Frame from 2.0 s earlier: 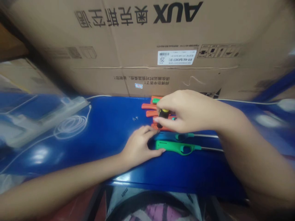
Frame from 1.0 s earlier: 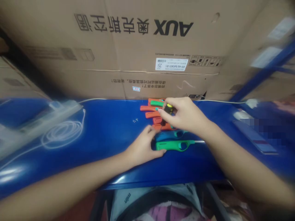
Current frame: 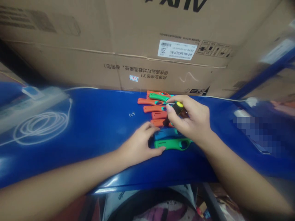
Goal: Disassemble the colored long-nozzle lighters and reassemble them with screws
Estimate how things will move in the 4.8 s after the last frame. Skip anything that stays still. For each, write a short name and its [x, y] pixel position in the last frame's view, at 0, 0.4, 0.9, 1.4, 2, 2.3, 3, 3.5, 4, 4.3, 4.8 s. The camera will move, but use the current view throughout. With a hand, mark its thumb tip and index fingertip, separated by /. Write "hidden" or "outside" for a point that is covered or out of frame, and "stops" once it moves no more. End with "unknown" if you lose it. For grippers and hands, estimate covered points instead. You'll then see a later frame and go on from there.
black and yellow screwdriver: [177, 112] [175, 116] [167, 115] [166, 114] [168, 111] [173, 114] stops
left hand: [165, 148]/[163, 130] [157, 139]/[164, 132] [158, 139]/[164, 133] [158, 138]/[163, 132] [159, 139]/[162, 132] [159, 139]/[162, 132] [159, 139]/[157, 135] stops
right hand: [168, 107]/[167, 104] [163, 112]/[163, 107] [165, 115]/[160, 105] [163, 109]/[161, 107] [162, 113]/[162, 110] [165, 114]/[163, 111] [165, 114]/[164, 114] [167, 117]/[164, 112] [167, 116]/[165, 116] [168, 116]/[162, 108] [167, 116]/[163, 111]

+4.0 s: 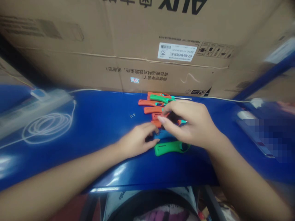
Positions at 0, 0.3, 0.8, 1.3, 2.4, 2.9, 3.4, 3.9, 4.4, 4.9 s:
black and yellow screwdriver: [171, 117] [171, 116] [170, 117] [170, 116] [169, 117] [172, 115] [182, 113] [179, 109] stops
blue long-nozzle lighter: [168, 134] [168, 135] [168, 134] [168, 134] [168, 134] [169, 133] [173, 134] [177, 135] stops
left hand: [158, 140]/[158, 137] [158, 140]/[158, 137] [158, 140]/[156, 137] [159, 140]/[157, 137] [159, 140]/[156, 137] [159, 140]/[157, 136] [159, 139]/[157, 136] [158, 134]/[157, 135] stops
right hand: [165, 118]/[163, 118] [166, 118]/[160, 110] [165, 118]/[162, 113] [165, 119]/[163, 116] [170, 120]/[160, 107] [170, 118]/[163, 101] [175, 117]/[175, 114] [176, 113]/[175, 110] stops

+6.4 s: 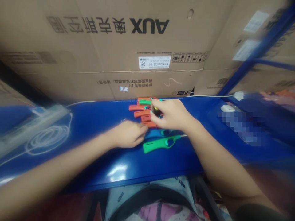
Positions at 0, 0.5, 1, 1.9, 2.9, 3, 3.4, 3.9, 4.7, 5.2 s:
black and yellow screwdriver: [156, 111] [156, 112] [157, 114] [149, 128] [144, 125] [145, 126] [143, 123] [147, 122] [144, 119] [146, 118]
green long-nozzle lighter: [165, 142] [165, 142] [165, 142] [157, 146] [158, 143] [158, 143] [156, 143] [157, 137] stops
left hand: [144, 136]/[141, 136] [123, 117]/[122, 118] [122, 120]/[121, 121] [151, 152]/[152, 142] [151, 147]/[152, 140] [150, 147]/[151, 140] [150, 146]/[151, 141] [148, 141]/[148, 138] [145, 142]/[149, 137] [146, 142]/[145, 139]
right hand: [153, 114]/[154, 112] [153, 114]/[155, 114] [152, 116]/[154, 116] [140, 130]/[143, 131] [139, 126]/[137, 122] [138, 127]/[137, 124] [140, 129]/[133, 118] [141, 123]/[139, 118] [142, 120]/[136, 111] [140, 121]/[135, 111]

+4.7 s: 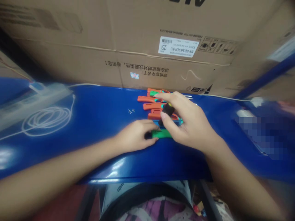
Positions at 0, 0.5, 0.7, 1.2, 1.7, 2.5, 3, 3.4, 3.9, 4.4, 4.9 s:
black and yellow screwdriver: [166, 113] [168, 113] [167, 114] [169, 113] [172, 116] [170, 115] [165, 113] [171, 114] [174, 114] [176, 114] [172, 114]
right hand: [163, 114]/[157, 103] [160, 115]/[156, 102] [160, 115]/[157, 102] [163, 115]/[163, 105] [167, 117]/[161, 109] [164, 117]/[162, 110] [163, 119]/[157, 101] [164, 116]/[160, 103] [166, 115]/[166, 110] [168, 115]/[166, 109] [166, 117]/[163, 107]

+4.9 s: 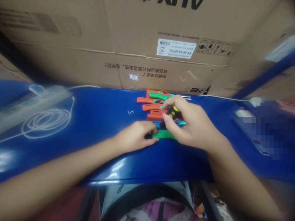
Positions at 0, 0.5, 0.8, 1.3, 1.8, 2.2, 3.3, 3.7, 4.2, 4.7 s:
black and yellow screwdriver: [171, 115] [172, 114] [168, 116] [169, 116] [169, 116] [172, 114] [184, 108] [188, 107] [214, 93] [210, 107]
green long-nozzle lighter: [169, 135] [170, 135] [170, 134] [169, 135] [170, 135] [170, 135] [176, 134] stops
left hand: [157, 140]/[155, 137] [157, 140]/[154, 137] [157, 140]/[155, 137] [157, 139]/[155, 137] [158, 140]/[155, 137] [157, 140]/[155, 136] [157, 132]/[152, 133] [134, 104]/[129, 106] [130, 109]/[128, 107] [134, 107]/[135, 107]
right hand: [165, 118]/[162, 109] [165, 116]/[162, 109] [167, 121]/[161, 111] [166, 120]/[162, 112] [168, 119]/[159, 101] [168, 117]/[163, 105] [177, 108]/[178, 109] [180, 106]/[180, 107] [212, 92]/[211, 93] [210, 113]/[211, 111]

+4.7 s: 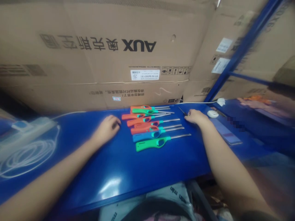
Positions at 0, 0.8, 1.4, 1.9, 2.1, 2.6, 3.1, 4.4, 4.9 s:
green long-nozzle lighter: [157, 142] [156, 144] [152, 159] [152, 160] [150, 161] [146, 178] [133, 177] [144, 151] [144, 151]
blue long-nozzle lighter: [153, 134] [153, 134] [153, 134] [153, 134] [153, 134] [153, 134] [153, 134] [150, 155] [152, 175]
left hand: [119, 125]/[120, 125] [120, 124]/[123, 122] [148, 165]/[142, 164] [148, 167]/[142, 168] [149, 169]/[143, 170] [145, 184]/[144, 188] [134, 183]/[129, 189] [147, 162]/[140, 163] [146, 181]/[140, 183]
right hand: [185, 118]/[187, 116] [168, 143]/[169, 141] [152, 162]/[157, 160] [152, 163]/[158, 164] [152, 164]/[158, 164] [151, 183]/[158, 176] [164, 170]/[165, 171] [154, 159]/[160, 157] [158, 177]/[164, 174]

